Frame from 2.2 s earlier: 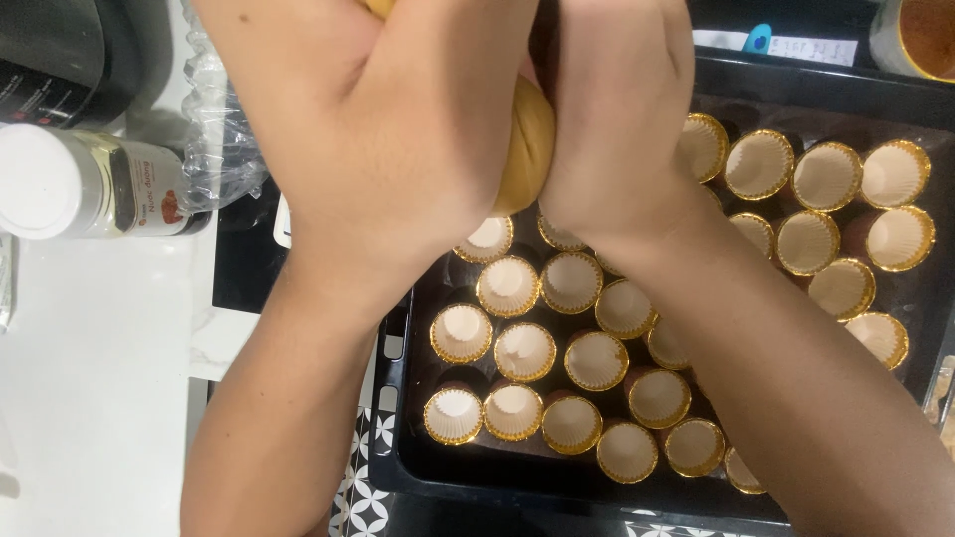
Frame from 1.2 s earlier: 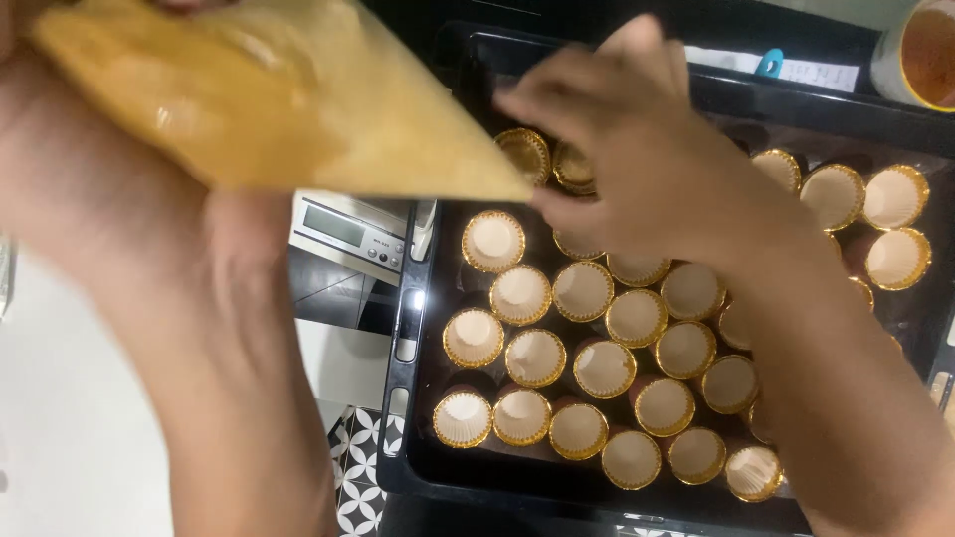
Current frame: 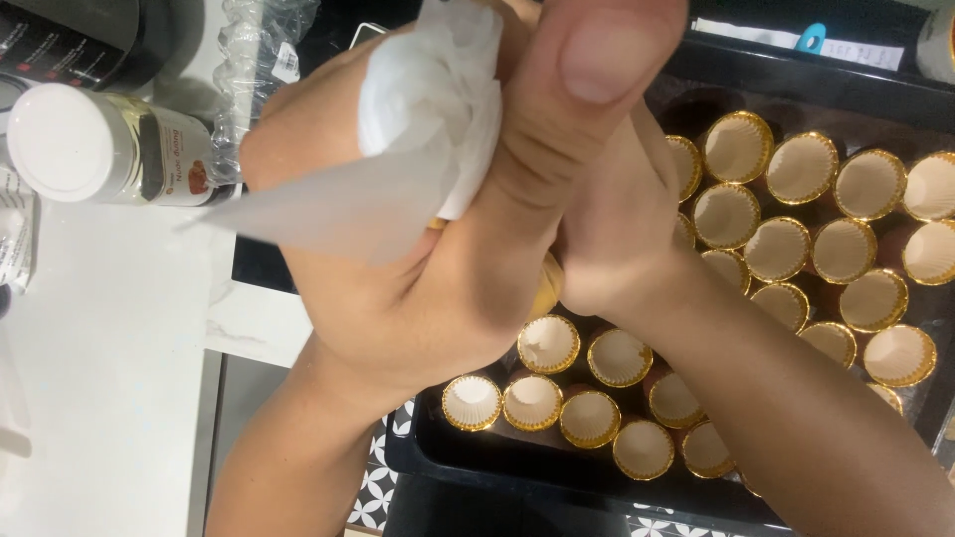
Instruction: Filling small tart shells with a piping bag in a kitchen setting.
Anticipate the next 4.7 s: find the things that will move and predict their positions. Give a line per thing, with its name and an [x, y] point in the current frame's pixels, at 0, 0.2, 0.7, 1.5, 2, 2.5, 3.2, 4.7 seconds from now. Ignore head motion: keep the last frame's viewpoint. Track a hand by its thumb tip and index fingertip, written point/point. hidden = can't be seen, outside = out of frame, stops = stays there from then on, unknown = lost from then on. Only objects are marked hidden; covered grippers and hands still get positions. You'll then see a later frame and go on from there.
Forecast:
piping bag of tan batter: [440, 186] [444, 182] [438, 150] [440, 160] [483, 213] [327, 151] [796, 169] [747, 155]
left hand: [490, 60]/[488, 132] [362, 82]/[378, 124] [340, 176]/[350, 191] [420, 22]/[439, 66] outside/[405, 29] outside/[189, 124] outside/[705, 112] outside/[809, 94]
right hand: [583, 114]/[539, 127] [585, 113]/[568, 110] [579, 143]/[585, 115] [484, 160]/[532, 78] [552, 124]/[543, 108] [576, 212]/[545, 156] [733, 111]/[710, 79] [724, 73]/[749, 61]

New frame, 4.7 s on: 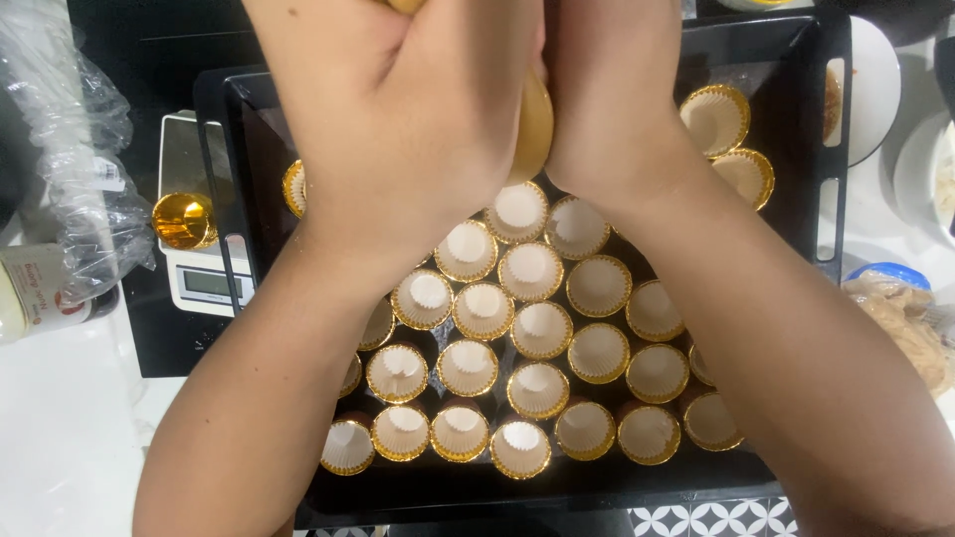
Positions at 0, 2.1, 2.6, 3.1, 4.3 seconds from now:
piping bag of tan batter: [530, 127] [391, 74] [331, 80] [396, 88] [354, 68]
left hand: outside/[509, 68] outside/[188, 3] outside/[426, 78] outside/[383, 65] outside/[391, 52]
right hand: [507, 44]/[526, 26] [539, 131]/[523, 54] [482, 14]/[490, 33] [484, 78]/[513, 24] [460, 74]/[491, 52]

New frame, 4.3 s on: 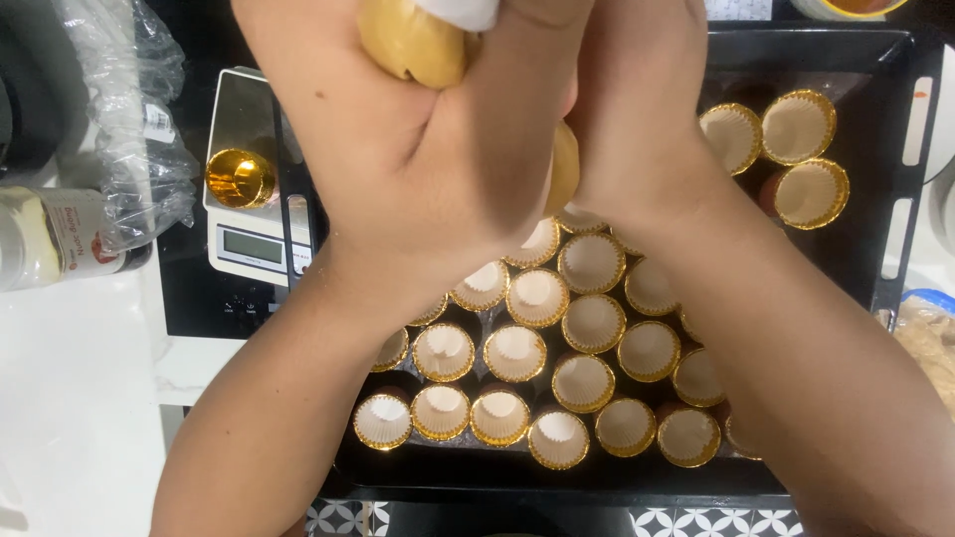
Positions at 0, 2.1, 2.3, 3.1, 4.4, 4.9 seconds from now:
piping bag of tan batter: [418, 42] [544, 59] [498, 45] [511, 27] hidden [515, 53]
left hand: outside/[475, 22] outside/[644, 56] outside/[661, 61] outside/[652, 87] unknown

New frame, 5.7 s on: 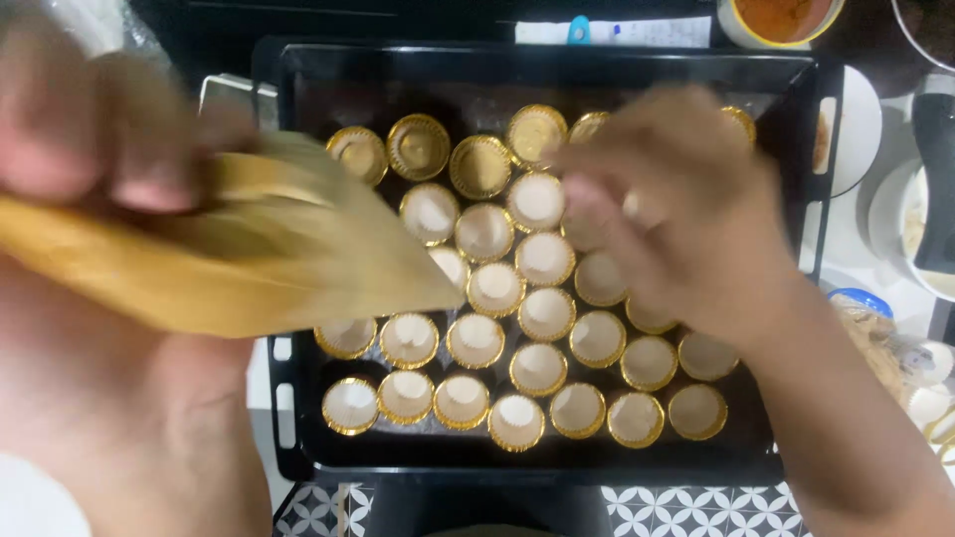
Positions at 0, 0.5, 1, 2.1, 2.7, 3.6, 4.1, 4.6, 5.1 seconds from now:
piping bag of tan batter: [239, 246] outside outside hidden hidden hidden hidden outside outside
left hand: [11, 30]/[163, 113] [733, 469]/[713, 413] outside outside unknown

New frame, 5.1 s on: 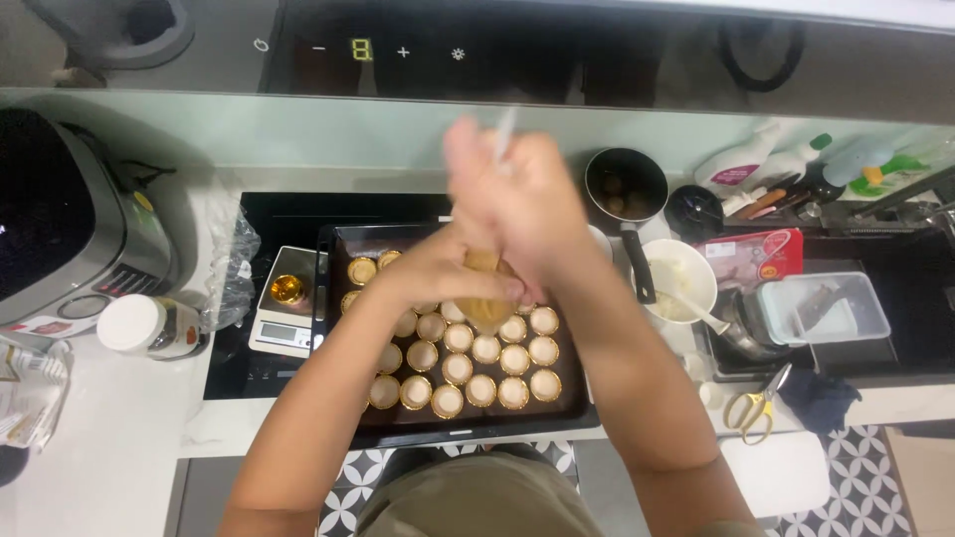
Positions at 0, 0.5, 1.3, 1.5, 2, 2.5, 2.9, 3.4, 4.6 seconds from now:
piping bag of tan batter: [483, 286] [464, 232] [471, 213] [480, 209] [467, 201] [474, 202] [479, 201] [479, 204] [476, 211]
left hand: [513, 293]/[524, 279] [494, 263]/[525, 183] [487, 192]/[489, 203] [484, 181]/[483, 189] [497, 189]/[501, 186] [516, 190]/[507, 195] [516, 192]/[505, 198] [508, 198]/[508, 191] [504, 199]/[497, 206]
right hand: [463, 134]/[488, 193] [529, 191]/[512, 226] [480, 166]/[495, 177] [504, 174]/[500, 181] [534, 190]/[521, 199] [507, 190]/[505, 182] [500, 190]/[506, 186] [493, 196]/[506, 190] [500, 209]/[511, 197]

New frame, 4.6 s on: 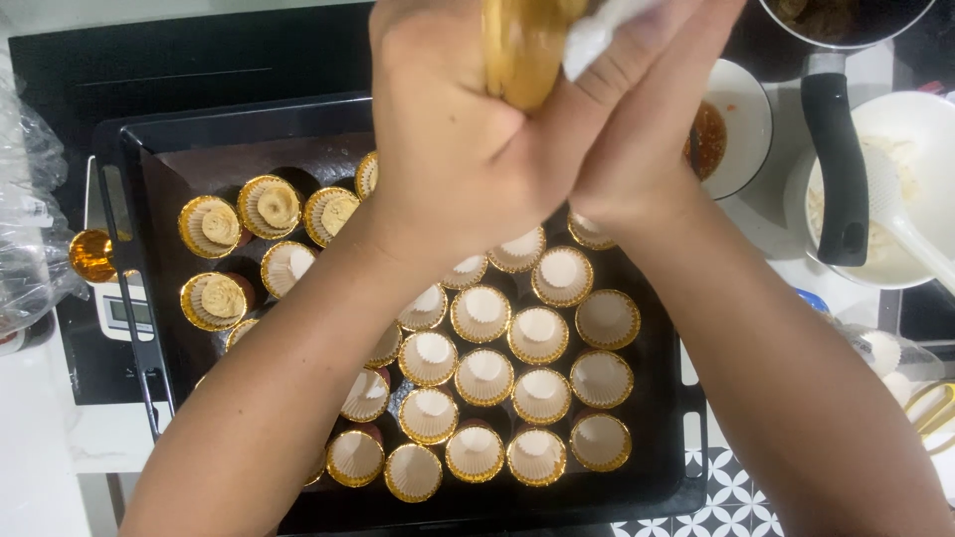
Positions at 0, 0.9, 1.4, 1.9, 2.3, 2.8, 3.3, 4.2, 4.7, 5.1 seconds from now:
piping bag of tan batter: [525, 57] [435, 72] [382, 69] [588, 58] [591, 33] [606, 32] [595, 22] [455, 61] [511, 128] [569, 132]
left hand: [620, 41]/[589, 61] outside outside outside/[631, 7] [787, 9]/[670, 99] [800, 13]/[691, 93] outside/[652, 101] outside outside/[472, 73] [704, 157]/[637, 141]
right hand: [585, 33]/outside [538, 212]/[533, 161] [597, 186]/[598, 106] [584, 207]/[588, 125] [582, 222]/[576, 125] [584, 228]/[574, 122] [576, 220]/[577, 130] [575, 203]/[586, 128] [599, 259]/[616, 179] [589, 258]/[612, 179]

